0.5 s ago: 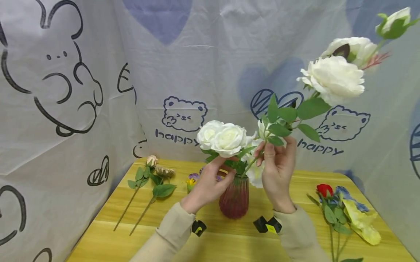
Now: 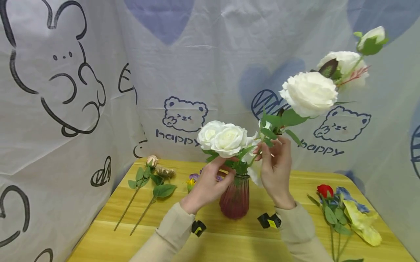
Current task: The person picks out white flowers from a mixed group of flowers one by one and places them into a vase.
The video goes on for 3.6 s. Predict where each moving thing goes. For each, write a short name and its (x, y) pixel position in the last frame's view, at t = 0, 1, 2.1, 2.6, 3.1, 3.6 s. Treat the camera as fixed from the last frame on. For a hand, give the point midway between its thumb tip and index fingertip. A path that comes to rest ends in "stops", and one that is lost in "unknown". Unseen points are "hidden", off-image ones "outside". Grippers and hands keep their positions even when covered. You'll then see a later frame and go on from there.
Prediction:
white peony stem with two blooms and a bud: (308, 100) (280, 121) (282, 143) (279, 144) (264, 154) (261, 160)
left hand: (234, 162) (232, 163) (228, 159) (227, 159) (226, 160) (222, 169)
right hand: (261, 140) (248, 150) (253, 160) (253, 153) (246, 158) (247, 171)

